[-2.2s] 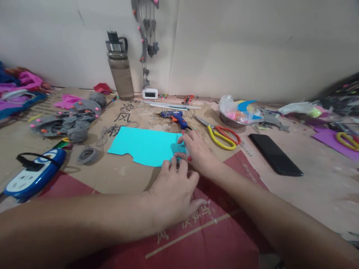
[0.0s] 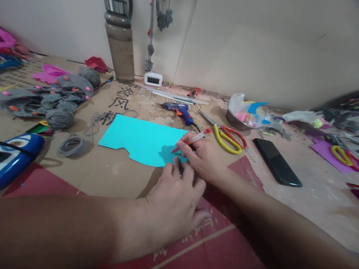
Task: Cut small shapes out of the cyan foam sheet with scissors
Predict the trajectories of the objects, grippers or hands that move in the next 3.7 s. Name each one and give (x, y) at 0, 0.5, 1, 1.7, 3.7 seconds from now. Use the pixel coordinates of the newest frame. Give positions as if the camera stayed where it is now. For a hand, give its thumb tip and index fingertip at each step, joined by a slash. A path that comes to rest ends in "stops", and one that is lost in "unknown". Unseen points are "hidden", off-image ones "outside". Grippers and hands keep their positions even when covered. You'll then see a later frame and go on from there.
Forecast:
left hand: (208, 213)/(192, 182) (207, 212)/(194, 180) (207, 211)/(196, 178) (205, 210)/(196, 176) (180, 147)/(173, 147)
right hand: (176, 141)/(178, 151) (175, 142)/(178, 154) (176, 143)/(178, 156) (176, 144)/(177, 155) (180, 148)/(184, 137)

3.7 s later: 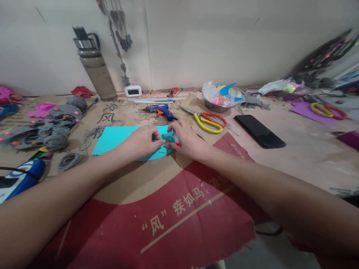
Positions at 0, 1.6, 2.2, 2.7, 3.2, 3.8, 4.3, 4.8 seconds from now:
red and clear pen: (175, 139) hidden hidden (183, 135) (226, 89) hidden hidden hidden
left hand: (164, 140)/(158, 143) (154, 145)/(154, 138) (164, 128)/(157, 134) (165, 130)/(161, 126) (167, 144)/(167, 148) (166, 145)/(166, 149) (165, 145)/(167, 150) (165, 144)/(168, 146)

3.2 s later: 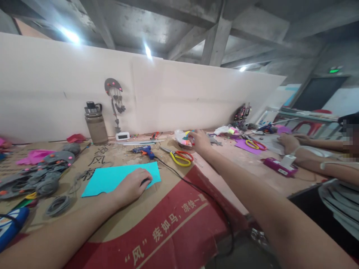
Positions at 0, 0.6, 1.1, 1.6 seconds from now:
right hand: (189, 138)/(188, 138) (198, 143)/(193, 140) (191, 139)/(186, 132) unknown

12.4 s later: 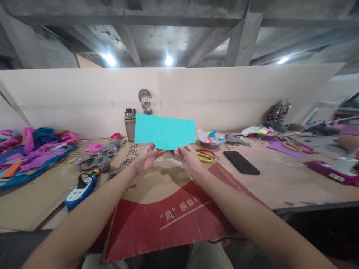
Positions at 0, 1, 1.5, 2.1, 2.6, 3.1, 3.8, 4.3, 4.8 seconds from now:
cyan foam sheet: (165, 132) (146, 133) (149, 134) (150, 135) (152, 133) (147, 128) (151, 129) stops
scissors with yellow and red handles: (203, 155) hidden hidden (203, 144) (199, 144) (189, 152) (187, 154) stops
left hand: (157, 145)/(155, 150) (149, 141)/(145, 134) (152, 142)/(148, 136) (151, 142)/(149, 136) (151, 141)/(148, 134) (148, 135)/(148, 130) (153, 135)/(151, 130) stops

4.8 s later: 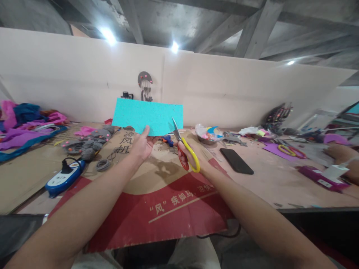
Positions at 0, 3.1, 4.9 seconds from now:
cyan foam sheet: (148, 117) (161, 125) (165, 130)
left hand: (150, 124)/(148, 118) (163, 134)/(164, 133) (169, 139)/(170, 137)

